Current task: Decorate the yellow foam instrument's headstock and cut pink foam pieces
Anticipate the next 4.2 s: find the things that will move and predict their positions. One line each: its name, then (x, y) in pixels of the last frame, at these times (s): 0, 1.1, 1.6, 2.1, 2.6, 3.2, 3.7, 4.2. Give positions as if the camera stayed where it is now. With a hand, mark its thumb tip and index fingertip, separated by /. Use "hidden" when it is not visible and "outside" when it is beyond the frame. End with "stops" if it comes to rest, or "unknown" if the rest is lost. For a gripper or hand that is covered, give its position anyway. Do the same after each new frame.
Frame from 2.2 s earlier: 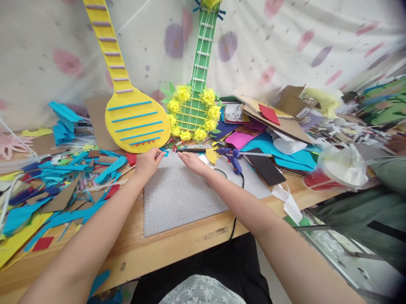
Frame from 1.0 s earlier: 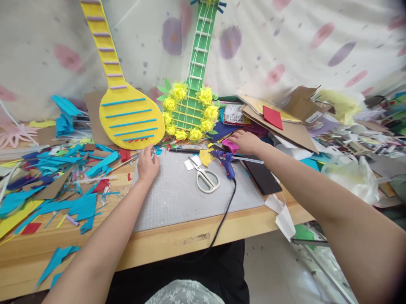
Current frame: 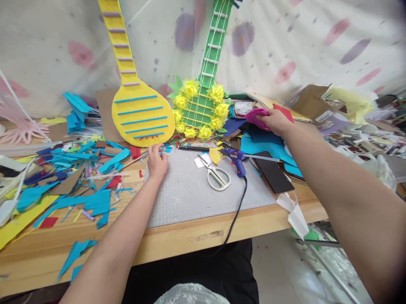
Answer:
pink foam strip: hidden (169, 165) (135, 188) (135, 184) (142, 183) (145, 181) (134, 180) (139, 179)

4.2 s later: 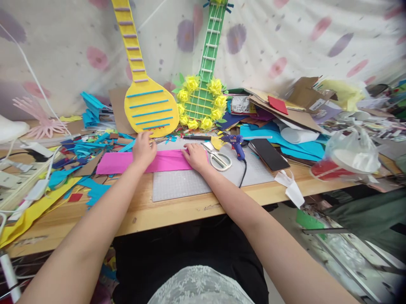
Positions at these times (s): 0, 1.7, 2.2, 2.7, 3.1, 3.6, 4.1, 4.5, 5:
left hand: (153, 141)/(153, 133) (137, 132)/(131, 125) (186, 157)/(181, 149) (190, 171)/(188, 155) (189, 166)/(190, 161) (192, 161)/(195, 157) (197, 168)/(199, 156) (200, 168)/(200, 159) (192, 163)/(193, 154)
right hand: (182, 150)/(184, 148) (211, 153)/(211, 146) (213, 151)/(213, 146) (198, 157)/(193, 156) (191, 167)/(188, 157) (199, 152)/(194, 150) (197, 145)/(191, 145) (201, 152)/(192, 153) (199, 150)/(193, 151)

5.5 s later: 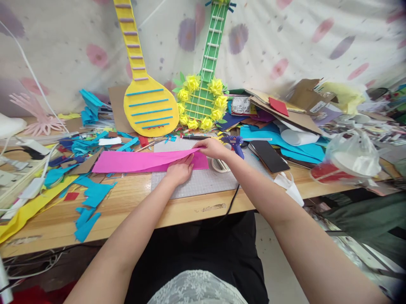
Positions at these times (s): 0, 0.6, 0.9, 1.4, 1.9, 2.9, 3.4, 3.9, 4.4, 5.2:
left hand: (193, 164)/(192, 154) (189, 164)/(186, 163) (188, 166)/(186, 164) (188, 167)/(188, 167) (180, 151)/(186, 148) (186, 164)/(186, 150) (169, 160)/(167, 152) (161, 160)/(156, 151) (165, 162)/(157, 152) (166, 163)/(154, 151)
right hand: (199, 150)/(191, 151) (199, 162)/(197, 162) (198, 150)/(197, 150) (189, 155)/(186, 150) (189, 155)/(185, 149) (178, 160)/(179, 149) (178, 163)/(180, 152) (181, 164)/(183, 151) (169, 162)/(177, 149) (184, 161)/(192, 149)

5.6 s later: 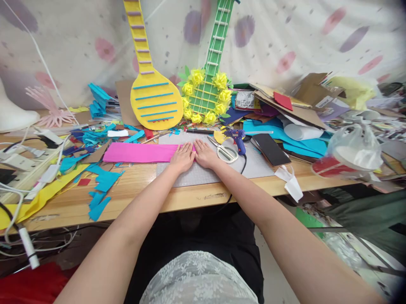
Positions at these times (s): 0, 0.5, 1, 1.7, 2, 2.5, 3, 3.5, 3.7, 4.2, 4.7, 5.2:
left hand: (195, 152)/(193, 145) (170, 149)/(163, 143) (165, 150)/(159, 143) (166, 151)/(160, 143) (168, 152)/(164, 143) (177, 158)/(173, 147) (177, 157)/(173, 147) unknown
right hand: (194, 152)/(195, 143) (194, 152)/(195, 142) (194, 152)/(195, 142) (212, 143)/(208, 127) (208, 152)/(201, 145) (211, 150)/(206, 137) (210, 153)/(207, 134) (211, 151)/(206, 133) (213, 145)/(208, 130) (207, 146)/(202, 137) (211, 146)/(202, 137) (206, 146)/(202, 137)

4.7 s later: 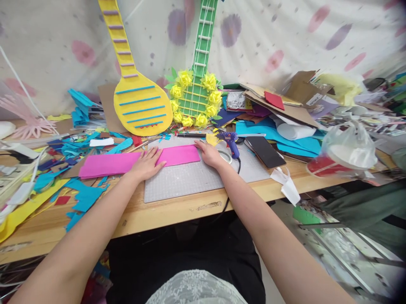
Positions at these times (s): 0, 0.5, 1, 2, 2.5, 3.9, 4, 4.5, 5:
right hand: (203, 151)/(193, 142) (197, 152)/(193, 142) (195, 153)/(193, 137) (196, 154)/(196, 133) (196, 155)/(197, 133) (198, 155)/(195, 136) (197, 154)/(194, 136) stops

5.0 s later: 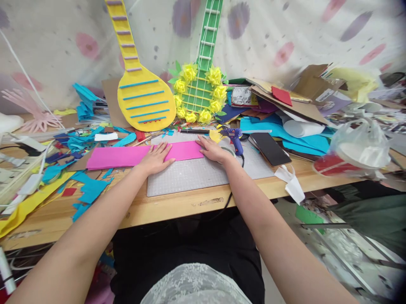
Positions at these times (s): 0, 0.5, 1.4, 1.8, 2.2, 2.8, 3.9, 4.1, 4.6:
left hand: (174, 159)/(171, 146) (177, 159)/(172, 146) (175, 157)/(172, 146) (175, 157)/(172, 146) (175, 158)/(170, 145) (165, 153)/(164, 145) stops
right hand: (200, 150)/(195, 135) (199, 148)/(195, 141) (198, 152)/(196, 138) (172, 151)/(170, 141) (180, 152)/(184, 141) (179, 152)/(184, 142) (205, 139)/(201, 139) (193, 132)/(192, 129) (181, 125)/(179, 123)

